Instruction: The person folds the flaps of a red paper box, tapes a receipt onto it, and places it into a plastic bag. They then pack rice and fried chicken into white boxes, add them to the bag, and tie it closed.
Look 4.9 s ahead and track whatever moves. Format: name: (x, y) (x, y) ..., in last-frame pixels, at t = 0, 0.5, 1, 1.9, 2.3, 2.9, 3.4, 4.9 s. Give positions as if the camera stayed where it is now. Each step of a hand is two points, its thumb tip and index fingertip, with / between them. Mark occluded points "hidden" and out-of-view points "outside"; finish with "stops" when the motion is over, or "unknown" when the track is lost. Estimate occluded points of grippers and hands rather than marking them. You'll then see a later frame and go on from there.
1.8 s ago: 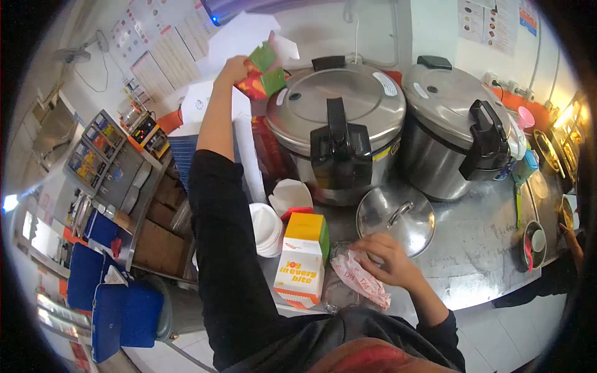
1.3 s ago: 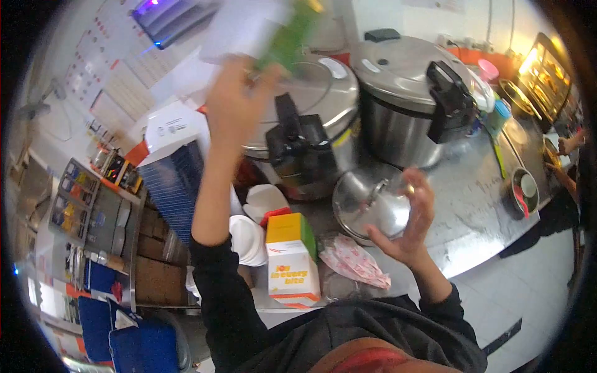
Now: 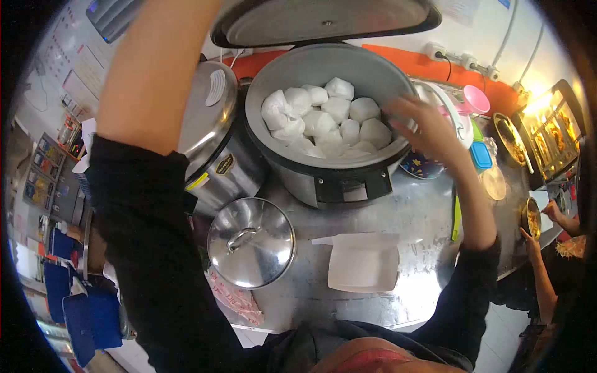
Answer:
paper takeaway box with white inside: (363, 263) (363, 263) (363, 263) (360, 283) (401, 353) outside (514, 363) (547, 202)
paper-wrapped rice ball: (275, 107) hidden hidden (336, 267) (375, 331) (461, 366) (505, 353) (530, 198)

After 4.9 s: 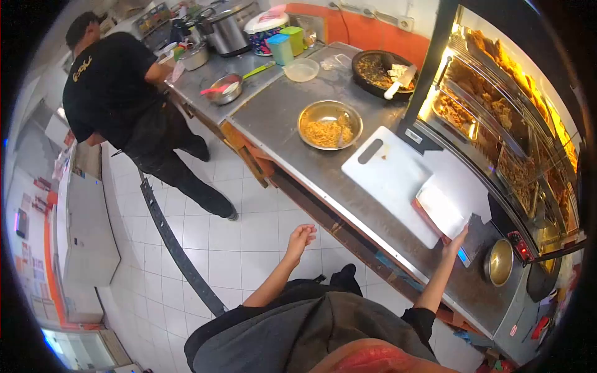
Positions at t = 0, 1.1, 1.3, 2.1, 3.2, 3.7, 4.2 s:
paper takeaway box with white inside: (445, 203) (451, 192) stops
clear plastic glove: (335, 63) (332, 53) (327, 30) (431, 178) (441, 200) (459, 183) (464, 185)
left hand: (316, 233)/(321, 231) (343, 62)/(337, 56) (337, 47)/(330, 41) (394, 180)/(402, 174) (453, 203)/(458, 210) (436, 206)/(436, 194) (439, 217)/(446, 212)
right hand: (468, 223)/(460, 219) (389, 161)/(388, 157) (379, 137)/(378, 133) (432, 198)/(419, 193) (428, 212)/(415, 207) (443, 200)/(448, 193) (461, 203)/(449, 184)

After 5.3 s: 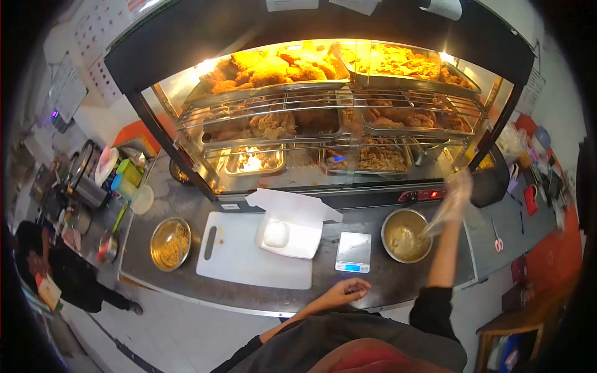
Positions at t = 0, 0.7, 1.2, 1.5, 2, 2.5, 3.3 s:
clear plastic glove: (455, 194) (469, 161) hidden hidden hidden hidden hidden
sliding glass door with red handle: (406, 126) (411, 127) (321, 127) stops
left hand: (363, 294)/(368, 286) (359, 266)/(361, 261) (354, 256)/(355, 251) (323, 261)/(323, 256) (332, 260)/(331, 256) (337, 257)/(336, 252) (331, 267)/(329, 262)
right hand: (457, 174)/(459, 172) (466, 139)/(472, 130) unknown

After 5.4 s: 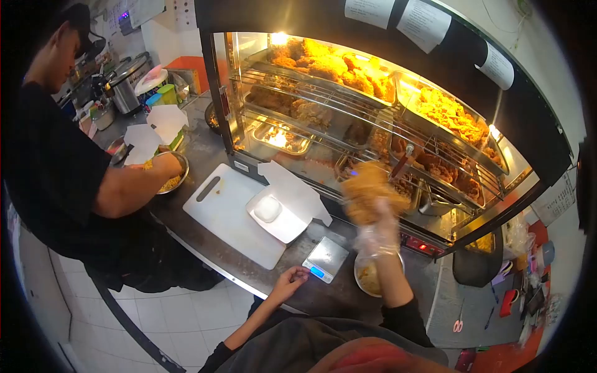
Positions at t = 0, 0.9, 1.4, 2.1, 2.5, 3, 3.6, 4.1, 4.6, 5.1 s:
clear plastic glove: (381, 233) (228, 198) (243, 199) (238, 199) (235, 195) (237, 196) (238, 203) (266, 200) (300, 218) (316, 216)
piece of fried chicken: (370, 191) (223, 191) (239, 188) (237, 189) (233, 188) (233, 189) (230, 192) (237, 198) stops
left hand: (306, 277)/(309, 271) (255, 226)/(261, 225) (366, 4)/outside (357, 22)/outside (357, 26)/outside (360, 29)/outside (362, 30)/outside (413, 3)/outside (428, 33)/(439, 8) (407, 50)/(442, 8)
right hand: (380, 197)/(374, 189) (214, 187)/(215, 184) (228, 188)/(228, 189) (225, 190)/(225, 190) (217, 190)/(222, 185) (227, 192)/(244, 181) (221, 199)/(244, 191) (253, 180)/(266, 176) (294, 197)/(299, 193) (314, 196)/(315, 193)

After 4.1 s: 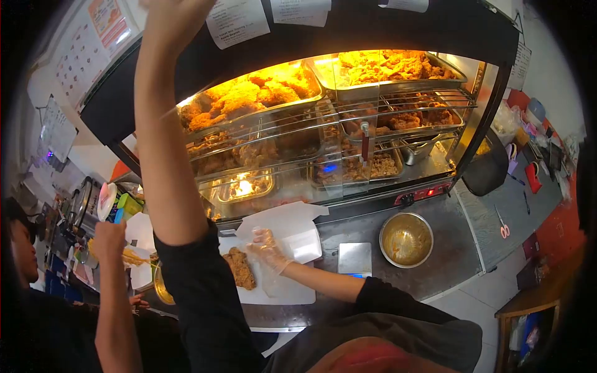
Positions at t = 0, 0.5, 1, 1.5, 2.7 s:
clear plastic glove: (268, 252) (307, 250) (319, 240) (343, 221) (390, 165)
left hand: outside (308, 6)/outside (298, 39)/outside stops
right hand: (245, 244)/(254, 232) (289, 236)/(291, 229) (306, 224)/(305, 221) (334, 202)/(334, 197) (362, 152)/(389, 129)

